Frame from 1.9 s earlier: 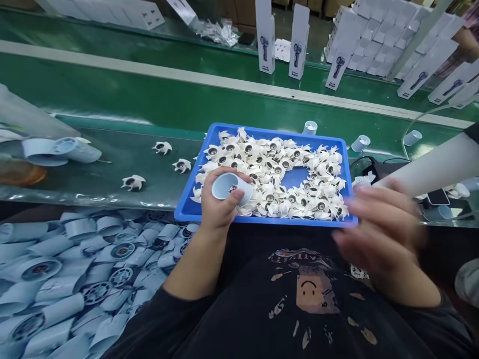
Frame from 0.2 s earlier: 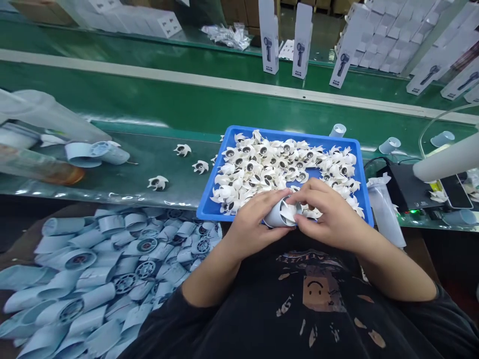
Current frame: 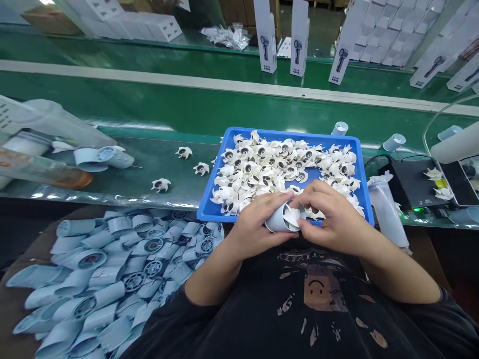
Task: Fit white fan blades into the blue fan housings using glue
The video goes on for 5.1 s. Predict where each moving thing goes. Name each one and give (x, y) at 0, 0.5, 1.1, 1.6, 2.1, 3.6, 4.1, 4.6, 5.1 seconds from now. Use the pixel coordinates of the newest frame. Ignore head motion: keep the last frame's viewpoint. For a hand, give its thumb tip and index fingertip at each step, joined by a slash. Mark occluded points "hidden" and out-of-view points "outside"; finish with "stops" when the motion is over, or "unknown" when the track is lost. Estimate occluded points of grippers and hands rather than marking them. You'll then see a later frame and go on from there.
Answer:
white glue dispenser with green cap: (463, 143) (463, 143) (463, 143) (463, 143) (463, 143) (463, 143) (467, 157) (470, 166) outside
light blue fan housing: (283, 217) (300, 224) (312, 236) (311, 229) (302, 221) hidden hidden hidden hidden
white fan blade: (293, 215) (308, 224) (314, 236) (314, 228) (309, 221) hidden hidden hidden hidden
light blue fan housing: hidden hidden hidden hidden hidden hidden hidden (91, 237) (329, 233)
left hand: (296, 232)/(298, 194) (309, 238)/(312, 202) (313, 238)/(319, 216) (311, 232)/(315, 210) (310, 230)/(310, 202) (177, 246)/(173, 253) unknown
right hand: (300, 218)/(291, 212) (310, 229)/(302, 193) (309, 245)/(289, 203) (310, 237)/(296, 198) (329, 259)/(314, 224) (375, 241)/(381, 242) unknown

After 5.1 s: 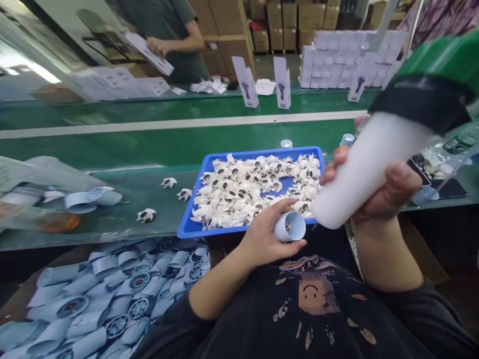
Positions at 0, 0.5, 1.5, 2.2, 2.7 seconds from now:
white glue dispenser with green cap: (393, 140) (374, 157) (357, 128) stops
light blue fan housing: (290, 226) (302, 244) (232, 209) stops
left hand: (303, 242)/(297, 206) (326, 261)/(314, 236) (244, 211)/(239, 196) (240, 214)/(242, 197) (236, 215)/(235, 199)
right hand: (395, 164)/(359, 146) (370, 174)/(334, 174) unknown

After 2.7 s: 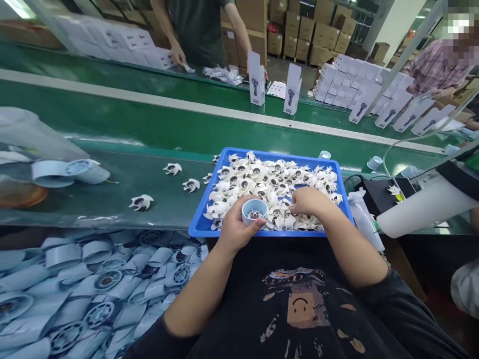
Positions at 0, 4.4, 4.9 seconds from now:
white glue dispenser with green cap: (434, 199) (428, 213) (454, 179)
light blue fan housing: hidden (217, 208) (306, 222)
left hand: (266, 219)/(258, 201) (202, 215)/(218, 179) (317, 236)/(320, 207)
right hand: (289, 209)/(296, 208) (444, 220)/(417, 194) (472, 186)/(400, 152)

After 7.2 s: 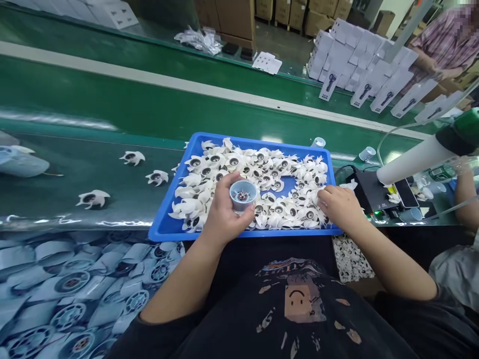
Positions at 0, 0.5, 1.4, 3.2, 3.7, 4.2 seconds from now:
white glue dispenser with green cap: (430, 153) (430, 153) (430, 153) hidden hidden (410, 215)
light blue fan housing: (242, 195) (269, 228) (273, 226) hidden hidden hidden
white fan blade: hidden (315, 205) (280, 224) hidden hidden hidden
left hand: (252, 203)/(240, 174) (279, 247)/(279, 203) (288, 243)/(285, 207) (167, 281)/(151, 279) unknown
right hand: (321, 200)/(319, 201) (318, 203)/(304, 201) (283, 271)/(279, 229) unknown

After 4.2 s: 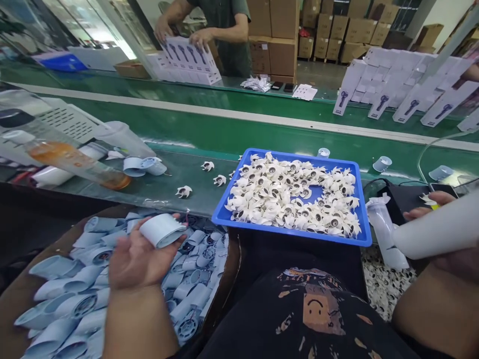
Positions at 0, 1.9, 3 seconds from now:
white glue dispenser with green cap: (445, 227) (466, 187) (466, 187)
light blue fan housing: (162, 230) (262, 195) (290, 226)
left hand: (144, 229)/(157, 213) (271, 200)/(259, 178) (302, 240)/(296, 212)

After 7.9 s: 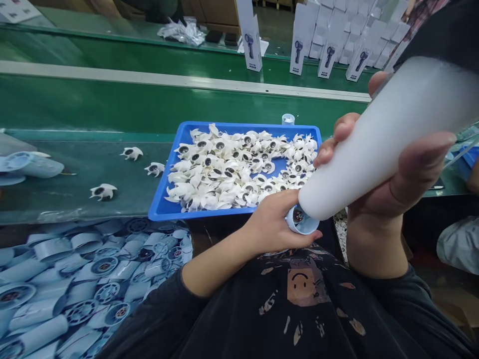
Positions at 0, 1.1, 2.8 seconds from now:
white glue dispenser with green cap: (397, 125) (405, 134) (385, 147)
light blue fan housing: (302, 219) (230, 182) (234, 178)
left hand: (318, 230)/(309, 214) (255, 189)/(242, 162) (253, 184)/(239, 162)

